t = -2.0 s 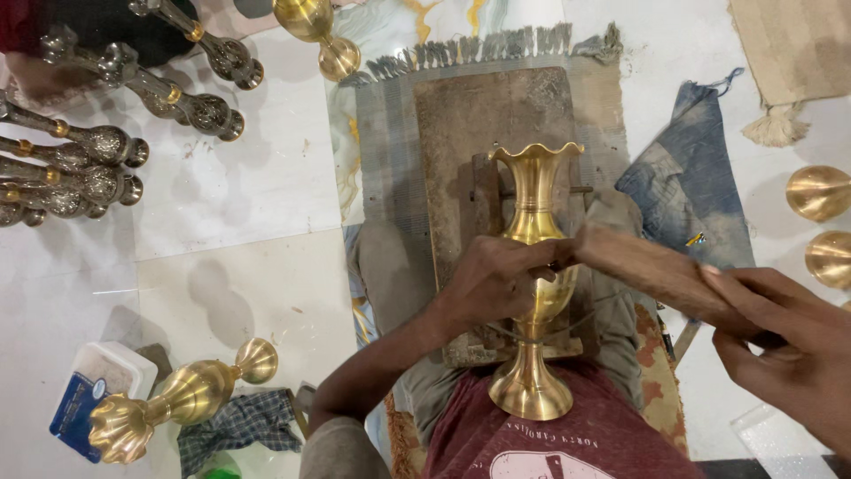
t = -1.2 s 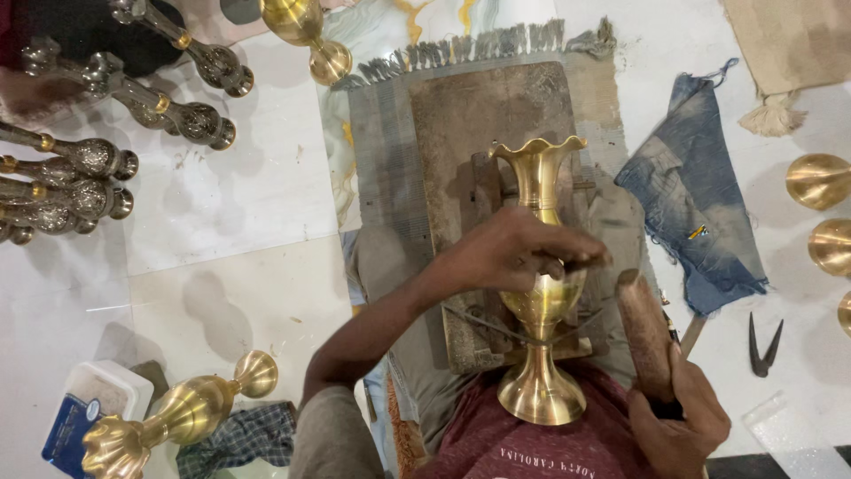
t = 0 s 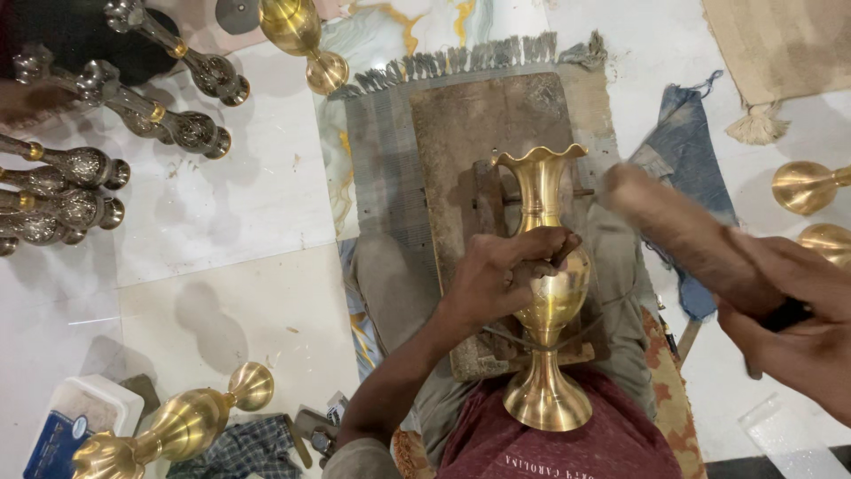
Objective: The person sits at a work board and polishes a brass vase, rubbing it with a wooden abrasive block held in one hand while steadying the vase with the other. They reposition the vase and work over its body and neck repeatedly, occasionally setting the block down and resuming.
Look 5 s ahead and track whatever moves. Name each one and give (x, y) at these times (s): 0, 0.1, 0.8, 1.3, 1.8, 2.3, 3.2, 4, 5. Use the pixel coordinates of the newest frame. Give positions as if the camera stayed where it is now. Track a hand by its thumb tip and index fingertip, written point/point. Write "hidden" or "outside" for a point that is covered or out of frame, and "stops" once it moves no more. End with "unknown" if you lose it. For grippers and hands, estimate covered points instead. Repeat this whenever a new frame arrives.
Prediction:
wooden block mallet: (702, 249) (665, 257) (627, 198) (627, 222) (729, 300) (723, 402) (588, 416) (738, 268) (630, 252)
small engraving chisel: (564, 250) (554, 253) (534, 254) (541, 266) (571, 284) (580, 320) (579, 248) (588, 268) (540, 290)
left hand: (553, 281)/(566, 232) (539, 275)/(561, 230) (532, 265)/(535, 239) (535, 287)/(533, 246) (560, 305)/(581, 264) (552, 322)/(596, 310) (552, 270)/(578, 225) (572, 297)/(596, 250) (534, 284)/(540, 263)
right hand: (728, 314)/(718, 229) (731, 311)/(702, 231) (720, 252)/(640, 183) (714, 273)/(645, 205) (705, 354)/(722, 310) (674, 390)/(692, 364) (609, 430)/(598, 388) (722, 337)/(722, 277) (720, 283)/(632, 224)

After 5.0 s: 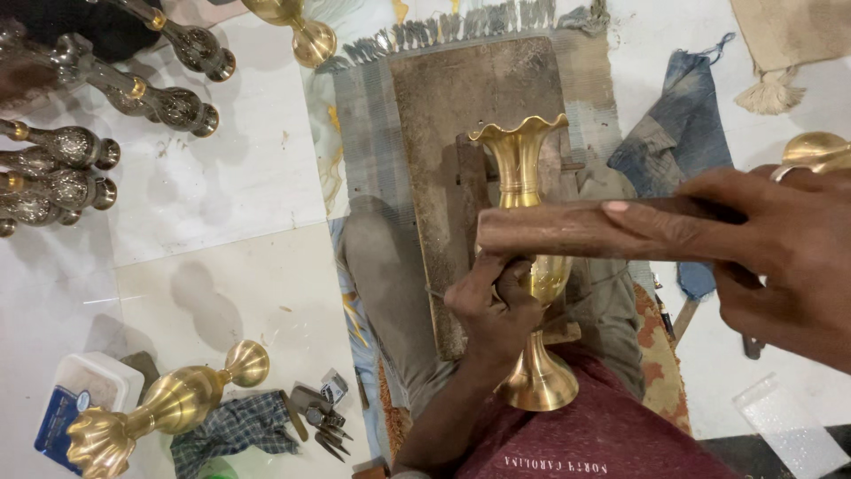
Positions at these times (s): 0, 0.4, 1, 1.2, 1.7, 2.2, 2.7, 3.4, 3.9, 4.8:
wooden block mallet: (612, 230) (652, 241) (719, 325) (647, 332) (639, 342) (635, 279) (638, 252) (601, 202) (557, 226) (619, 243)
small engraving chisel: (519, 270) (533, 261) (579, 275) (575, 283) (576, 279) (539, 245) (525, 256) (501, 257) (489, 267) (519, 268)
left hand: (513, 264)/(519, 242) (523, 281)/(538, 240) (548, 300)/(582, 261) (547, 292)/(598, 270) (563, 298)/(596, 276) (527, 276)/(545, 226) (526, 270)/(540, 227) (492, 264)/(500, 243) (504, 270)/(496, 256) (510, 273)/(527, 254)
right hand: (705, 262)/(613, 201) (729, 290)/(676, 214) (679, 343)/(736, 316) (658, 374)/(678, 337) (627, 373)/(661, 347) (629, 326)/(659, 275) (705, 312)/(675, 221) (702, 255)/(608, 196) (678, 265)/(577, 196) (712, 291)/(628, 219)

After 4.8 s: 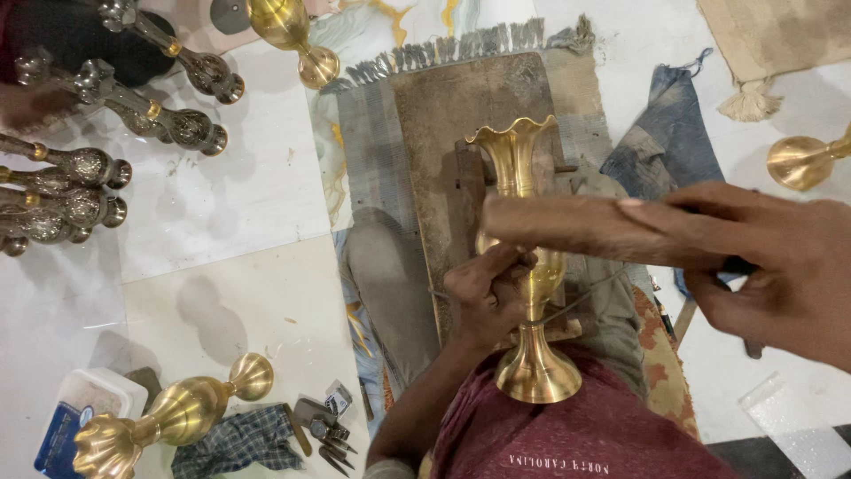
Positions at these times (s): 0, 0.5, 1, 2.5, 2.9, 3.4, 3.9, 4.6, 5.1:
wooden block mallet: (612, 232) (659, 295) (629, 353) (581, 238) (659, 299) (635, 327) (637, 361) (669, 325) (594, 245)
brass vase with fluted rim: (528, 261) (526, 255) (527, 251) (523, 258) (522, 250) (525, 237) (528, 232) (526, 237) (521, 241)
small engraving chisel: (519, 259) (559, 271) (567, 303) hidden (543, 252) (582, 301) (582, 315) (565, 281) (510, 263)
left hand: (510, 266)/(525, 245) (550, 299)/(567, 259) (546, 298)/(584, 288) (490, 270)/(489, 253) (548, 276)/(551, 233) (567, 290)/(599, 290) (570, 294)/(597, 312) (554, 282)/(574, 269) (505, 265)/(510, 245)
right hand: (702, 273)/(619, 208) (706, 345)/(721, 300) (629, 388)/(658, 359) (683, 248)/(583, 205) (627, 310)/(632, 298) (606, 343)/(622, 348) (612, 331)/(624, 330) (628, 335)/(639, 346) (640, 293)/(635, 255)

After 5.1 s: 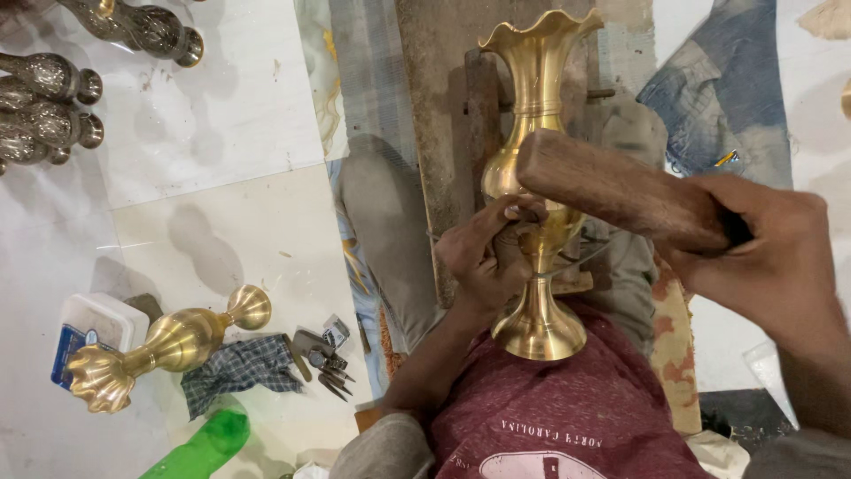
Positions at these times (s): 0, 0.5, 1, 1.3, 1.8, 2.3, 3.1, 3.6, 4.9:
wooden block mallet: (625, 193) (601, 193) (684, 254) (682, 288) (716, 380) (614, 387) (620, 346) (714, 338) (529, 150)
small engraving chisel: (521, 213) (545, 220) (570, 227) (600, 250) (597, 286) (566, 189) (588, 235) (600, 264) (512, 219)
left hand: (515, 214)/(524, 191) (527, 221)/(539, 217) (583, 278)/(585, 218) (585, 270)/(611, 241) (580, 268)/(606, 278) (566, 194)/(594, 181) (560, 235)/(603, 218) (577, 239)/(615, 253) (515, 220)/(509, 204)
right hand: (672, 253)/(673, 208) (729, 232)/(712, 185) (709, 286)/(724, 268) (674, 306)/(693, 294) (630, 305)/(649, 293) (591, 326)/(606, 308) (601, 349)/(613, 312) (668, 308)/(683, 309) (656, 209)/(634, 160)

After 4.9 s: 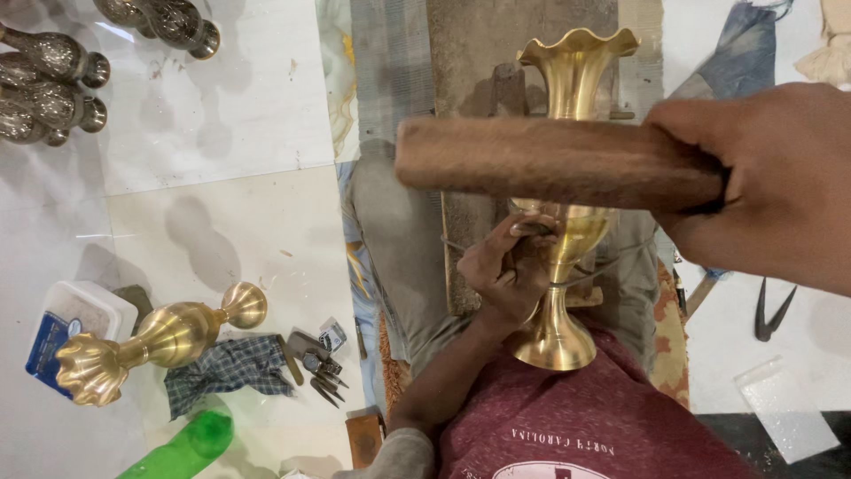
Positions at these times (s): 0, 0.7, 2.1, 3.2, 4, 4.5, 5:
wooden block mallet: (558, 162) (697, 232) (690, 350) (753, 297) (654, 199) (547, 192) (527, 180)
brass vase with fluted rim: (565, 213) (561, 198) (566, 199) (570, 195) (563, 212) (564, 226) (563, 226)
small engraving chisel: (535, 229) (588, 236) (597, 200) (622, 249) (556, 225) (568, 227) (580, 229)
left hand: (537, 230)/(533, 213) (588, 282)/(599, 224) (597, 212)/(631, 175) (605, 241)/(633, 235) (531, 236)/(552, 215) (519, 243)/(526, 207) (535, 241)/(551, 224)
right hand: (681, 226)/(661, 178) (712, 281)/(734, 248) (625, 324)/(640, 327) (675, 314)/(691, 310) (735, 275)/(739, 245) (694, 255)/(667, 207) (700, 251)/(707, 216)

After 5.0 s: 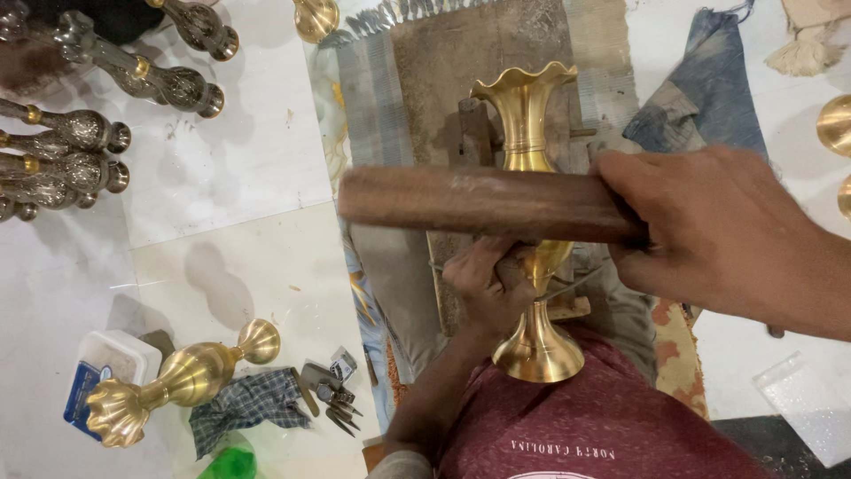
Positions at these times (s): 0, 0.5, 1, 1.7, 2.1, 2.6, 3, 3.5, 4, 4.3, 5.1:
wooden block mallet: (492, 204) (652, 187) (609, 265) (675, 333) (633, 286) (637, 299) (664, 315) (714, 241) (627, 221) (577, 196) (552, 197)
brass vase with fluted rim: (535, 242) (532, 217) (532, 216) (532, 220) (534, 217) (534, 217) (535, 217) (534, 214) (532, 238) stops
small engraving chisel: (548, 244) (560, 245) (569, 257) (581, 274) (560, 228) (588, 261) (593, 262) (572, 234) (528, 234) (505, 234) hidden
left hand: (510, 258)/(523, 241) (551, 272)/(554, 234) (565, 292)/(569, 249) (548, 290)/(576, 273) (553, 260)/(573, 215) (547, 236)/(603, 249) (558, 249)/(606, 249) (553, 273)/(560, 227) (498, 242)/(512, 223) (509, 241)/(505, 232) (522, 241)/(529, 219)
right hand: (658, 255)/(658, 222) (650, 267)/(660, 229) (664, 319)/(677, 287) (642, 338)/(665, 318) (600, 338)/(623, 328) (619, 350)/(664, 310) (654, 347)/(685, 329) (710, 318)/(728, 237) (735, 250)/(667, 178) (686, 232)/(598, 167) (675, 235)/(589, 162)

